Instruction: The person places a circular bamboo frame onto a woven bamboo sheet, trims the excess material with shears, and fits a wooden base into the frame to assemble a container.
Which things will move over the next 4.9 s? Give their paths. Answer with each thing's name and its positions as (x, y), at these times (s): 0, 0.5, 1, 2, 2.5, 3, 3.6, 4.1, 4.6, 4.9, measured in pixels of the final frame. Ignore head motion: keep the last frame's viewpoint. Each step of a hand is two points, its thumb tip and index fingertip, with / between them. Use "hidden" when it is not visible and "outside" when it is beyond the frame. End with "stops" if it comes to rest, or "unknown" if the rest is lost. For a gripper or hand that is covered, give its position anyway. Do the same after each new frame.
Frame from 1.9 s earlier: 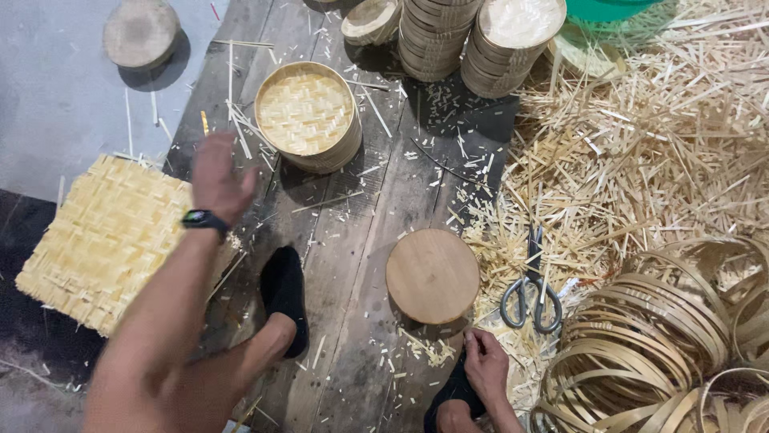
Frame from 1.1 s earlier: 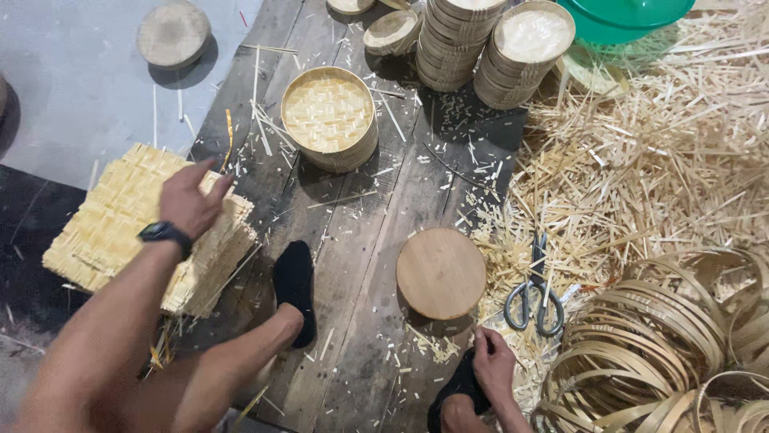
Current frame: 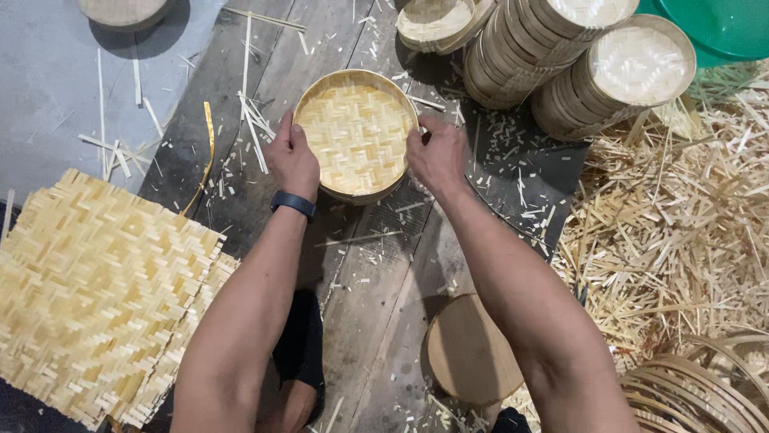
square woven bamboo sheet: (96, 295) (96, 295) (96, 295) (102, 297) (98, 303) (474, 301) (483, 349) (477, 341) (485, 343) (488, 345)
left hand: (296, 126)/(288, 112) (297, 131)/(288, 111) (271, 185)/(227, 139) (199, 348)/(147, 314) (145, 329)/(138, 339) (397, 365)/(402, 345) (433, 330)/(419, 319) (425, 322)/(414, 313) (460, 388)/(454, 395) (447, 383)/(450, 381)
right hand: (416, 131)/(416, 118) (410, 129)/(409, 118) (495, 263)/(501, 263) (500, 428)/(497, 426) (503, 424)/(500, 422) (523, 403)/(506, 398) (517, 367)/(520, 357) (512, 360)/(521, 358) (516, 362)/(522, 357) (542, 377)/(557, 368)

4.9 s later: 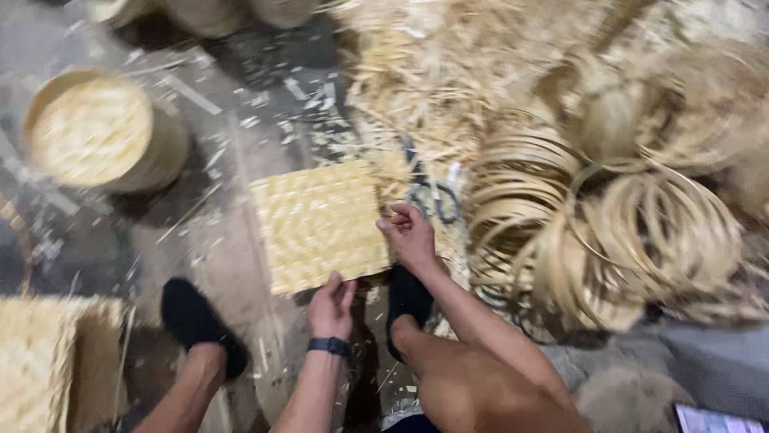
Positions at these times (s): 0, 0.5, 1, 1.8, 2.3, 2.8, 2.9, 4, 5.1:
circular bamboo frame: (634, 216) (635, 226) (423, 277) (366, 339) (323, 249) (312, 252) (310, 244) (322, 225) (325, 222)
left hand: (334, 278)/(337, 275) (377, 290)/(378, 295) (370, 255)/(383, 256) (247, 237)/(292, 294) (197, 228)/(229, 232) (204, 220)/(209, 247) (199, 218)/(209, 244) (266, 229)/(260, 234) (272, 230)/(265, 231)
right hand: (383, 222)/(396, 208) (589, 246)/(602, 244) (471, 286)/(471, 255) (287, 304)/(294, 290) (376, 190)/(356, 207) (351, 196)/(357, 243) (362, 192)/(351, 228) (363, 211)/(369, 203) (364, 206)/(370, 200)

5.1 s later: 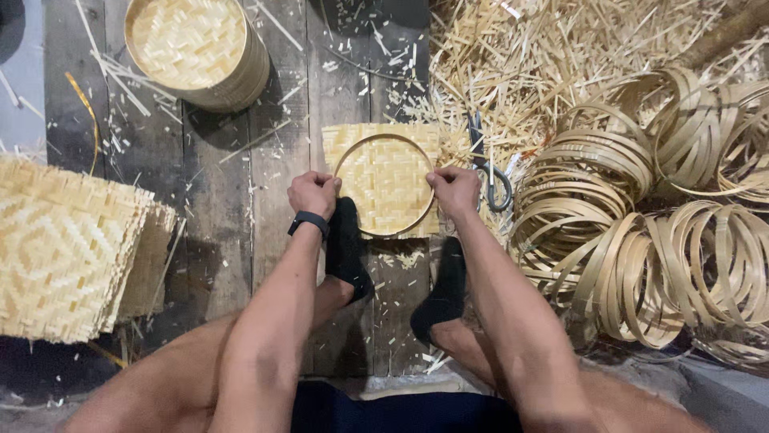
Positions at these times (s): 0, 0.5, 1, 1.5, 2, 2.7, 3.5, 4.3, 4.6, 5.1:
square woven bamboo sheet: (383, 180) (383, 180) (398, 173) (400, 167) (384, 191) (418, 158) (384, 181) (391, 189) (392, 190) (393, 198)
circular bamboo frame: (384, 185) (382, 197) (395, 185) (396, 181) (386, 190) (418, 156) (387, 185) (391, 192) (392, 192) (393, 199)
round wooden disc with block handle: hidden hidden hidden hidden hidden (417, 167) (388, 185) (392, 193) (393, 193) (393, 200)
metal shears: (483, 166) (483, 166) (483, 166) (483, 166) (483, 166) (483, 166) (486, 191) (448, 178) (451, 178) (444, 177)
left hand: (336, 181)/(328, 181) (337, 192)/(330, 191) (381, 137)/(381, 139) (379, 136)/(380, 135) (380, 136)/(374, 143) (402, 169)/(403, 139) (407, 205)/(397, 168) (409, 199)/(381, 164) (410, 206)/(393, 165) (402, 223)/(406, 180)
right hand: (431, 177)/(437, 172) (426, 189)/(432, 182) (358, 236)/(363, 190) (362, 235)/(363, 192) (402, 142)/(399, 143) (549, 172)/(554, 172) (476, 215)/(480, 209) (459, 197)/(475, 187) (460, 193)/(477, 181) (458, 183)/(474, 183)

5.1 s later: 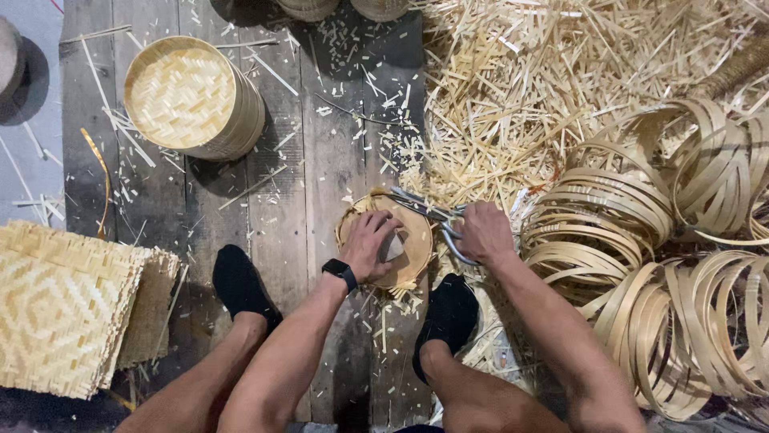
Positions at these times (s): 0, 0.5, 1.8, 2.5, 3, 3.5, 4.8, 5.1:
metal shears: (440, 216) (441, 218) (432, 218) (444, 224) (444, 223) (443, 222) (474, 204) (445, 229)
left hand: (394, 265)/(397, 223) (394, 253)/(366, 211) (407, 252)/(399, 225) (398, 273)/(396, 237) (390, 273)/(386, 222) (392, 271)/(370, 212) (394, 260)/(381, 214) (393, 274)/(372, 231)
right hand: (455, 221)/(473, 220) (457, 228)/(476, 220) (441, 235)/(472, 223) (464, 240)/(477, 230) (462, 240)/(476, 233) (460, 233)/(475, 228) (463, 231)/(499, 221) (453, 248)/(476, 243)

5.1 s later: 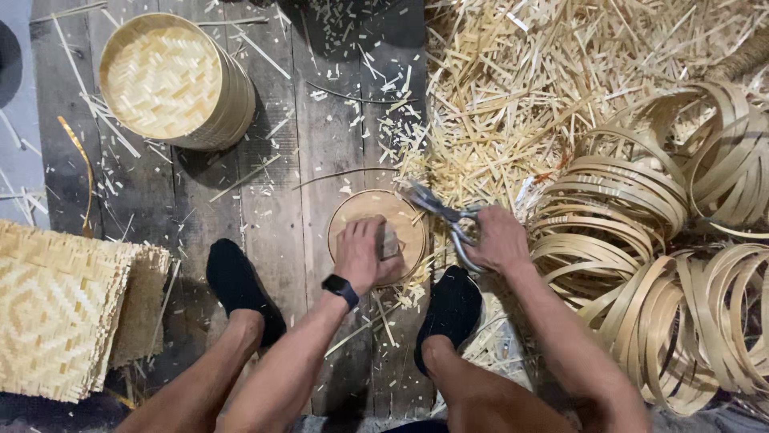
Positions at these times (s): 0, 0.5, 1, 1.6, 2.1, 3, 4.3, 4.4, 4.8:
square woven bamboo sheet: hidden hidden hidden hidden hidden (404, 207) (321, 198) (329, 201) (373, 220)
circular bamboo frame: (377, 237) (378, 235) (385, 236) (389, 241) (385, 241) (406, 207) (321, 198) (329, 201) (373, 220)
round wooden disc with block handle: (377, 237) (377, 235) (384, 238) (389, 242) (386, 240) (414, 211) (422, 220) (426, 227) (420, 196)
metal shears: (451, 216) (450, 216) (478, 186) stops
left hand: (397, 262)/(375, 218) (389, 261)/(387, 220) (389, 194)/(377, 187) (378, 181)/(372, 179) (345, 222)/(339, 224) (383, 236)/(377, 217) (252, 175)/(262, 174) (260, 177)/(274, 179) (327, 177)/(324, 175)
right hand: (459, 235)/(482, 231) (470, 235)/(479, 219) (466, 217)/(492, 193) (427, 234)/(438, 230) (429, 237)/(431, 240) (411, 237)/(436, 209) (457, 239)/(446, 221) (482, 234)/(464, 225) (433, 223)/(418, 221)

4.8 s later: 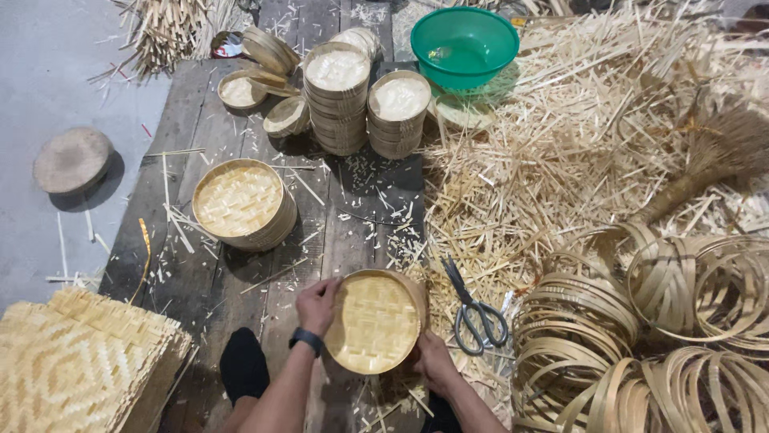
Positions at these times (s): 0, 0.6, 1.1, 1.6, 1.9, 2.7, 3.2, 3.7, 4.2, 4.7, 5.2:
square woven bamboo sheet: (371, 321) (382, 305) (314, 237) (230, 181) (230, 183) (231, 189) stops
circular bamboo frame: (371, 321) (382, 306) (314, 237) (230, 181) (230, 183) (231, 189) stops
round wooden disc with block handle: (411, 307) (395, 307) (381, 307) (381, 307) (381, 307) (381, 307) (381, 307) (381, 307) hidden hidden hidden
diamond-patterned woven bamboo sheet: (75, 367) (75, 367) (75, 367) (75, 367) (75, 367) (51, 358) (45, 361) outside (353, 312) (380, 310) (381, 309)
left hand: (337, 280)/(335, 280) (401, 360)/(404, 337) (308, 285)/(313, 275) (245, 224)/(253, 212) (245, 225)/(252, 215) (136, 386)/(91, 370) (115, 385)/(77, 377) (85, 379)/(74, 363) (349, 360)/(367, 336) (343, 312)/(335, 310) (341, 314)/(334, 316)
right hand: (422, 327)/(409, 328) (437, 359)/(434, 361) (431, 359)/(431, 358) (425, 354)/(426, 353) (424, 354)/(425, 353) (424, 354)/(425, 353) (426, 356)/(425, 354) (428, 358)/(428, 357) (443, 312)/(422, 318) (424, 315)/(429, 312) (424, 312)/(426, 307)

